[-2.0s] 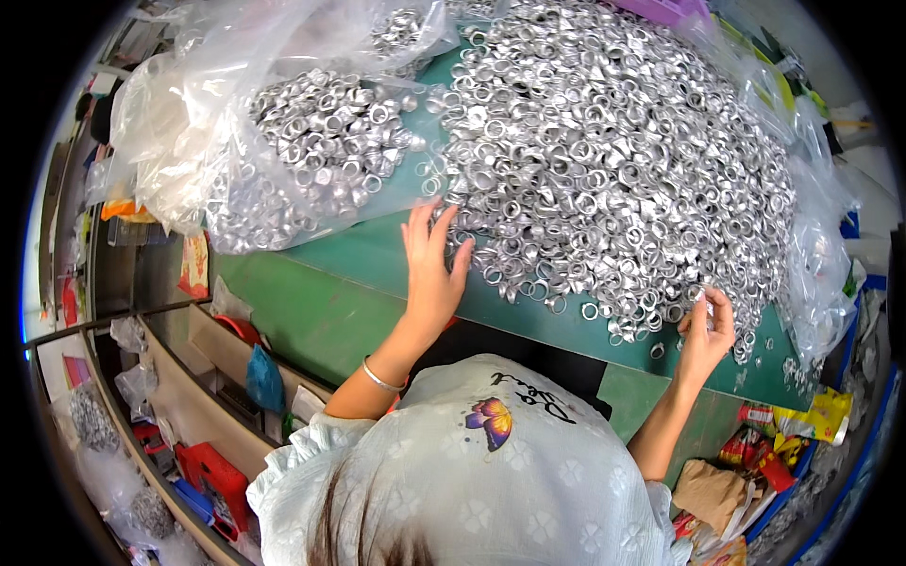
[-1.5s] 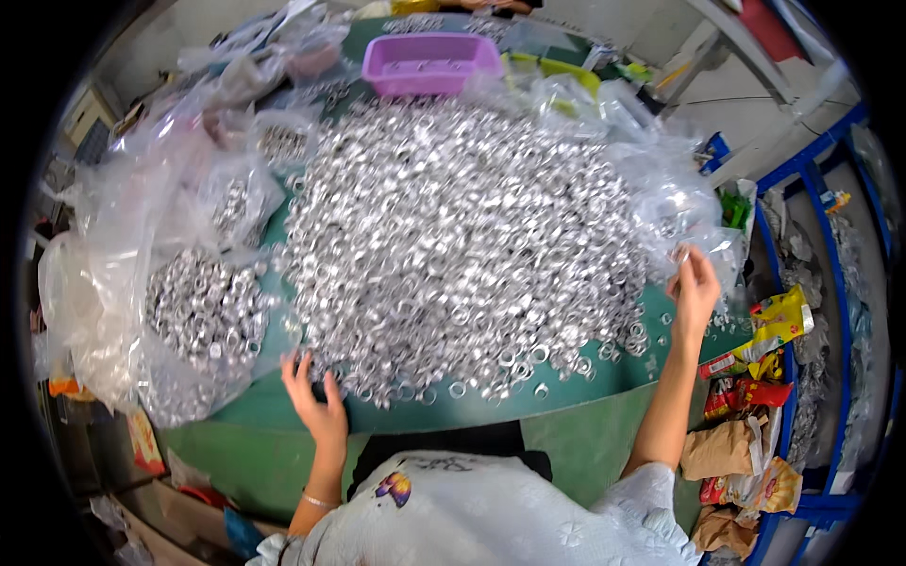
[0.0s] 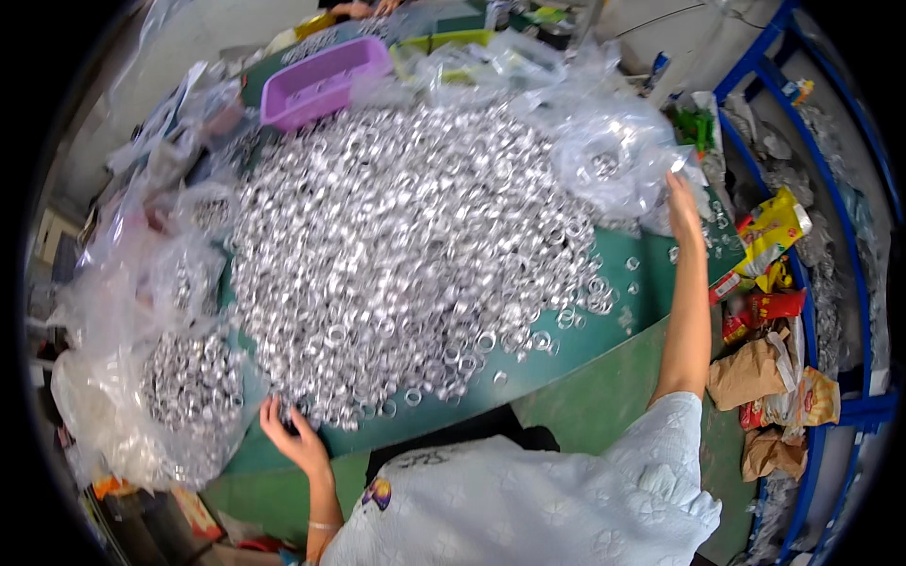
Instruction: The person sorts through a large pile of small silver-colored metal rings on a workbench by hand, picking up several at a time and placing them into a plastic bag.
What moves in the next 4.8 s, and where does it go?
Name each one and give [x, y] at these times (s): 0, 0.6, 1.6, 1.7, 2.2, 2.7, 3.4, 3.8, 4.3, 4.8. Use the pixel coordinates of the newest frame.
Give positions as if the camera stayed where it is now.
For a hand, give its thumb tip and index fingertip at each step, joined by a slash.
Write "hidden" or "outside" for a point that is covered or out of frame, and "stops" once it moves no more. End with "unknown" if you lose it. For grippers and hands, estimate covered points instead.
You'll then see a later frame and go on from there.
handful of silver metal rings: hidden hidden hidden [330, 351] [324, 360] [296, 379] [279, 345] [295, 325] [268, 336] [295, 289]
handful of silver metal rings: hidden hidden hidden hidden [356, 324] [361, 335] [335, 315] [338, 303] [341, 287] [342, 297]
left hand: [289, 412]/[276, 401] [391, 387]/[394, 372] [339, 358]/[323, 348] [338, 356]/[325, 352] [335, 365]/[319, 357] [285, 380]/[282, 357] [292, 344]/[278, 332] [300, 331]/[294, 320] [260, 320]/[262, 301] [296, 294]/[290, 288]
right hand: [665, 171]/[667, 171] [543, 314]/[546, 311] [355, 348]/[352, 333] [351, 345]/[350, 334] [362, 313]/[355, 311] [348, 350]/[353, 333] [332, 319]/[335, 319] [329, 320]/[323, 303] [332, 265]/[319, 257] [335, 286]/[328, 279]

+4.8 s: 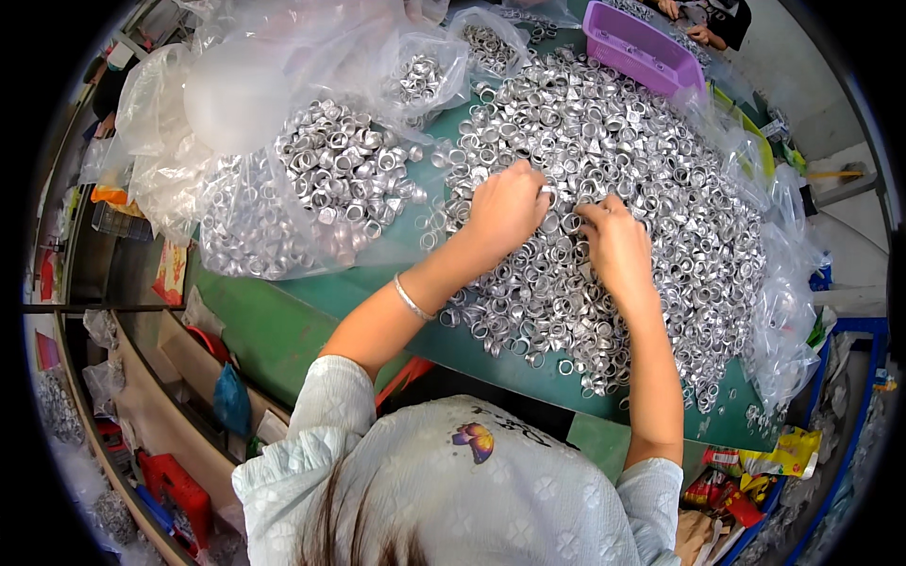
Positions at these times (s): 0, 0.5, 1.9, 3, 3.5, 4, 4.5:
handful of silver metal rings: [546, 191] [518, 296] [346, 181] hidden hidden hidden hidden
handful of silver metal rings: [623, 255] [619, 264] [414, 179] hidden hidden hidden hidden
handful of silver metal rings: hidden hidden hidden hidden [483, 245] [454, 263] [436, 249]
left hand: [545, 196]/[540, 185] [523, 263]/[554, 271] [310, 169]/[312, 154] [462, 239]/[469, 213] [488, 261]/[479, 234] [470, 271]/[463, 246] [427, 224]/[436, 246]
right hand: [589, 227]/[586, 215] [631, 240]/[620, 231] [407, 138]/[395, 149] [581, 226]/[586, 216] [599, 204]/[594, 190] [497, 242]/[500, 225] [508, 254]/[518, 242]

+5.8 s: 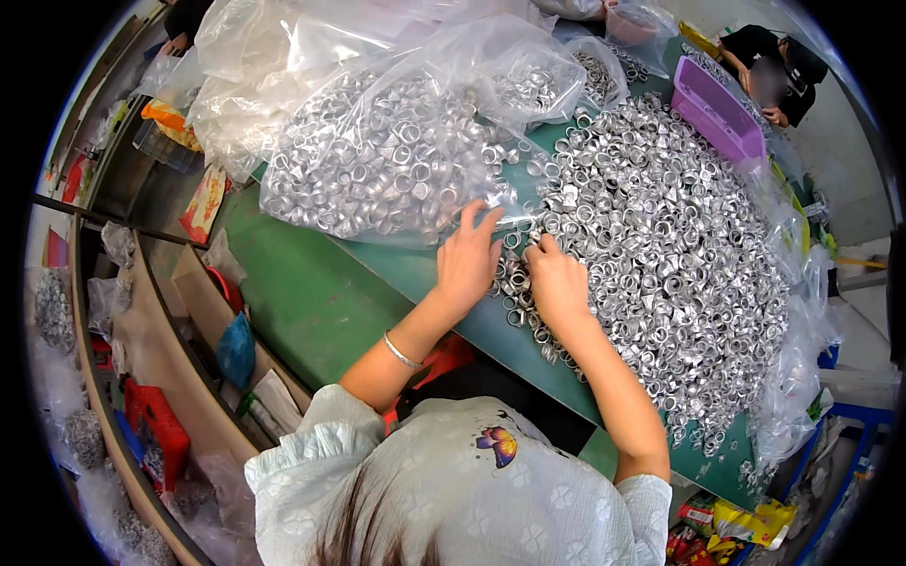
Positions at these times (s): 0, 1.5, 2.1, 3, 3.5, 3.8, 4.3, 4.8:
handful of silver metal rings: hidden hidden [532, 273] [628, 260] [655, 250] [649, 234] [684, 284] [705, 345]
handful of silver metal rings: hidden hidden hidden [746, 297] [729, 279] [769, 342] [765, 349] [759, 356]
left hand: [493, 243]/[497, 218] [534, 282]/[540, 266] [528, 283]/[541, 263] [650, 267]/[653, 265] [667, 267]/[661, 256] [666, 247]/[665, 239] [692, 257]/[703, 272] [723, 329]/[737, 337]
right hand: [537, 269]/[535, 264] [705, 278]/[711, 272] [736, 269]/[734, 267] [755, 275]/[743, 265] [715, 272]/[718, 274] [787, 326]/[776, 315] [757, 317]/[762, 313] [772, 342]/[758, 332]

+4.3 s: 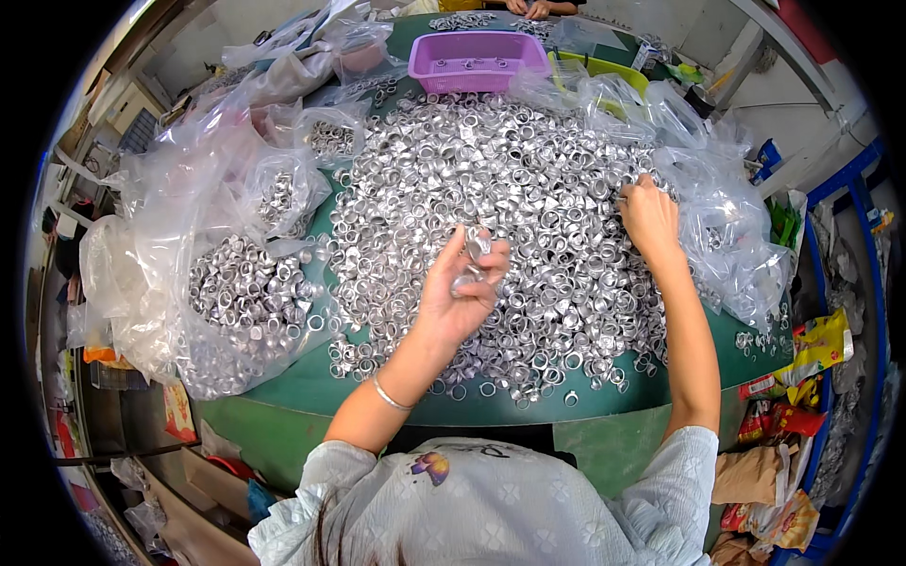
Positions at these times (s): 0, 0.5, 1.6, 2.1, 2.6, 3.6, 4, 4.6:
handful of silver metal rings: [473, 258] [549, 290] [584, 297] [566, 312] [547, 333] [470, 268] [507, 302] [517, 321]
handful of silver metal rings: [639, 235] [635, 248] [633, 292] [608, 308] [593, 333] hidden hidden hidden
left hand: [462, 230]/[486, 232] [553, 263]/[589, 252] [603, 296]/[608, 277] [576, 328]/[590, 290] [572, 351]/[589, 306] [466, 223]/[496, 234] [524, 268]/[541, 281] [521, 294]/[558, 289]
right hand: [624, 206]/[628, 197] [640, 223]/[614, 227] [616, 290]/[623, 271] [591, 302]/[584, 287] [577, 329]/[579, 309] [653, 237]/[649, 233] [639, 215]/[651, 209] [626, 207]/[632, 196]

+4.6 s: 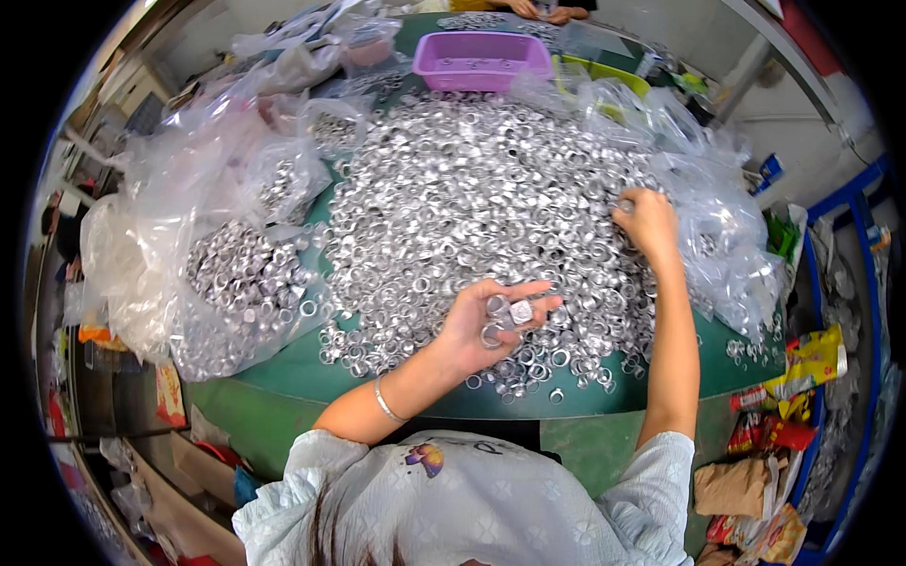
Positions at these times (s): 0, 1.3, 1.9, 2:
left hand: [512, 288]/[549, 287] [188, 253]/[196, 245] [548, 217]/[557, 177] [570, 217]/[583, 179]
right hand: [623, 211]/[629, 201] [552, 296]/[547, 286] [641, 239]/[656, 226] [633, 236]/[650, 223]

